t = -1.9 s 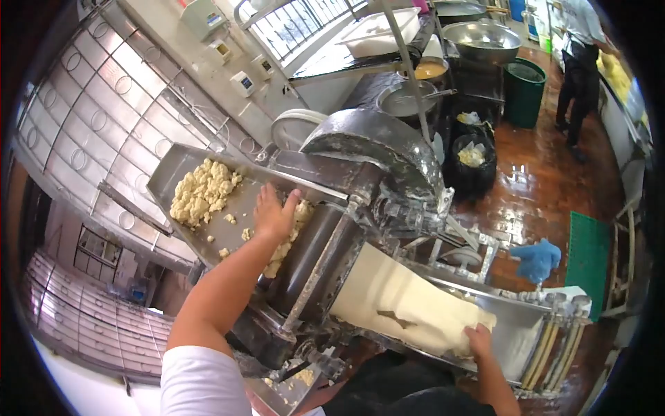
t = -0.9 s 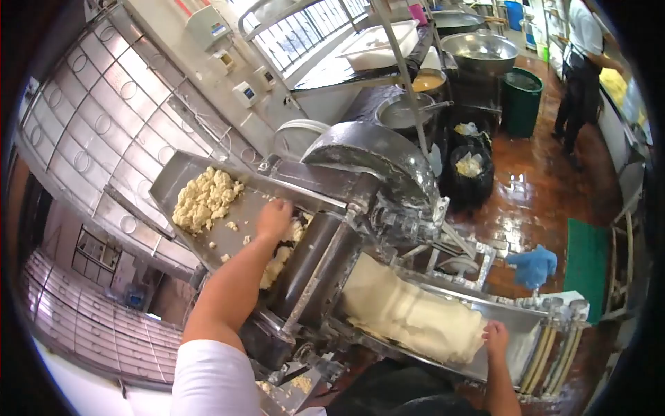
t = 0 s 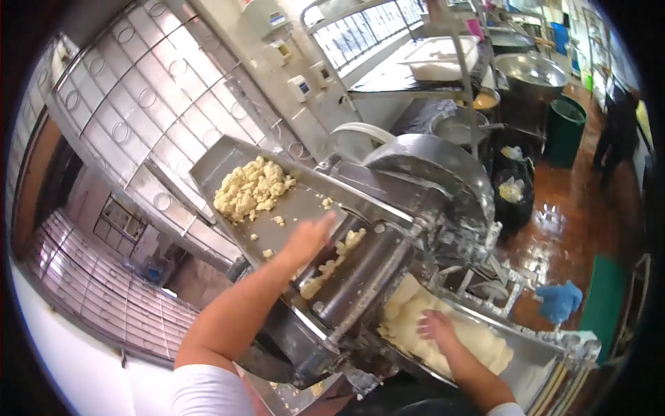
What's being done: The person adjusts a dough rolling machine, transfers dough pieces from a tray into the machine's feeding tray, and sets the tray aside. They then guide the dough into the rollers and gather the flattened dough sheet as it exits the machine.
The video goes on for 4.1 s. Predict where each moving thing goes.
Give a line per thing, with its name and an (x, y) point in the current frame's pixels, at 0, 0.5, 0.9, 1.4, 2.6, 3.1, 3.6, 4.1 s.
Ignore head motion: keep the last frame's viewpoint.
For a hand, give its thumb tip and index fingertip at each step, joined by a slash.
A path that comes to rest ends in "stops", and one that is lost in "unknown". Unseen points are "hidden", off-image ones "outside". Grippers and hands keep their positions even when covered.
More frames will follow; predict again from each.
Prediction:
crumbly dough pieces: (253, 188) (261, 189) (265, 199) (294, 222) (306, 232) (315, 240) (323, 246) (326, 226)
flattened dough sheet: (442, 333) (422, 308) (433, 314) (437, 321) (447, 336) stops
left hand: (327, 219)/(320, 238) (232, 171)/(233, 180) (260, 188)/(255, 194) (290, 183)/(280, 189) (346, 215)/(339, 215) (296, 198)/(289, 206) (349, 215)/(330, 222) (357, 225)/(346, 239)
right hand: (431, 313)/(423, 314) (387, 255)/(366, 253) (397, 260)/(375, 259) (414, 269)/(389, 267) (469, 348)/(468, 343) (533, 346)/(535, 342) (510, 347)/(510, 342) (498, 343)/(497, 340)

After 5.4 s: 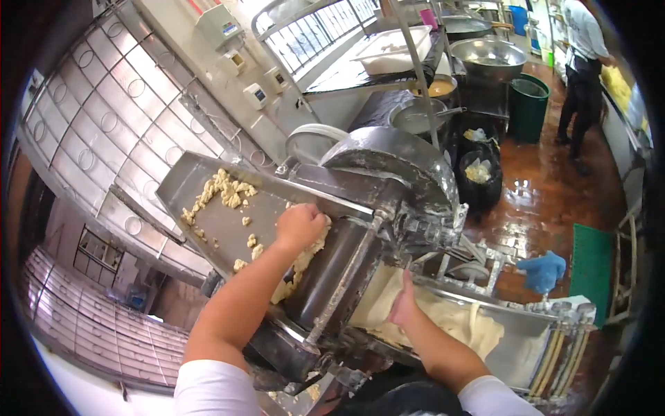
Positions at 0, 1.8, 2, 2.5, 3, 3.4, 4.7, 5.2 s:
crumbly dough pieces: (300, 258) (303, 256) (302, 267) (296, 274) (302, 266) (224, 190) stops
left hand: (321, 217)/(313, 222) (300, 261)/(297, 266) (254, 238)/(244, 249) (314, 231)/(302, 243) (305, 211)/(303, 231) (318, 225)/(313, 240) (263, 403)/(264, 406) (308, 389)/(310, 391)
right hand: (403, 271)/(379, 276) (374, 280)/(356, 288) (358, 255)/(335, 261) (363, 250)/(341, 252) (382, 257)/(354, 258) (395, 265)/(369, 267) (444, 323)/(451, 320) (452, 332)/(455, 327)

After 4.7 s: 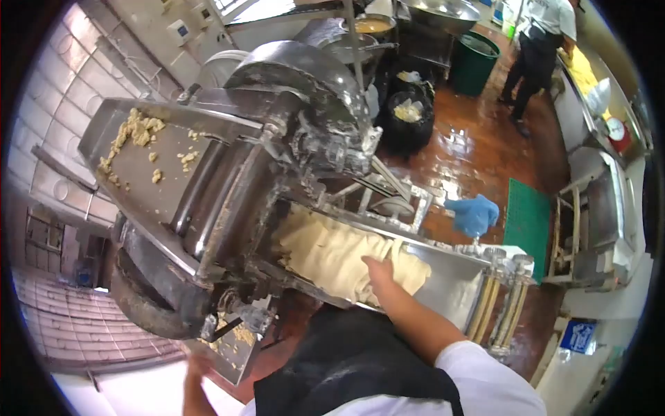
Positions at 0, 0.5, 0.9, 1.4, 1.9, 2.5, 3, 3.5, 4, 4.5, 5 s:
crumbly dough pieces: (135, 132) (135, 132) (135, 132) (135, 132) (135, 132) (135, 132) (135, 132) (140, 129) (142, 133) (145, 137) (152, 137)
flattened dough sheet: (348, 257) (346, 259) (348, 260) (345, 260) (367, 263) (335, 278) stops
left hand: (200, 357)/(202, 360) (235, 335)/(238, 337) (253, 350)/(254, 352) (260, 340)/(263, 344) (266, 343)/(265, 343) (75, 234)/(83, 235) (104, 137)/(99, 138) (118, 120)/(117, 127) (126, 117)/(132, 121) (128, 143)/(129, 148) (130, 112)/(135, 113)
right hand: (364, 259)/(371, 255) (372, 269)/(376, 263) (372, 270)/(389, 268) (359, 261)/(375, 250) (439, 292)/(441, 281) (368, 253)/(377, 235) (142, 294)/(151, 274) (149, 286)/(160, 275) (146, 285)/(157, 274) (151, 287)/(158, 275) (148, 280)/(163, 275)

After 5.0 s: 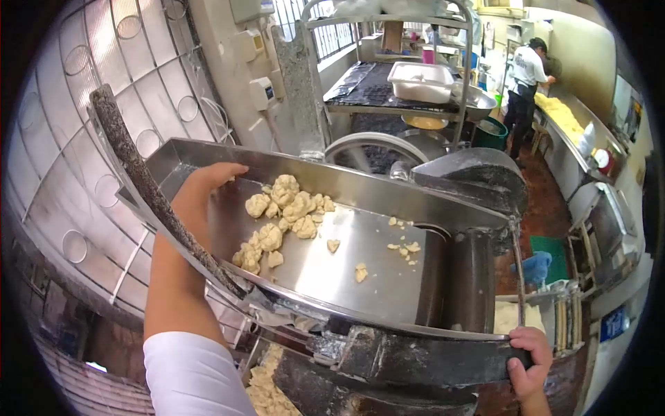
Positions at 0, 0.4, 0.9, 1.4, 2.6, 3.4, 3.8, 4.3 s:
crumbly dough pieces: (281, 215) (285, 216) (300, 225) (300, 225) (300, 225) (338, 243) (311, 251) (384, 254)
left hand: (250, 171)/(240, 175) (277, 180)/(274, 185) (64, 268)/(64, 210) (228, 179)/(231, 189) (250, 190)/(224, 201) (324, 243)/(305, 243) (297, 187)/(286, 187) (399, 222)/(376, 217)
right hand: (510, 361)/(516, 347) (511, 366)/(518, 348) (510, 371)/(519, 352) (554, 307)/(550, 302) (522, 311)/(519, 311) (509, 315)/(508, 314) (510, 320)/(508, 320) (505, 314)/(501, 314)

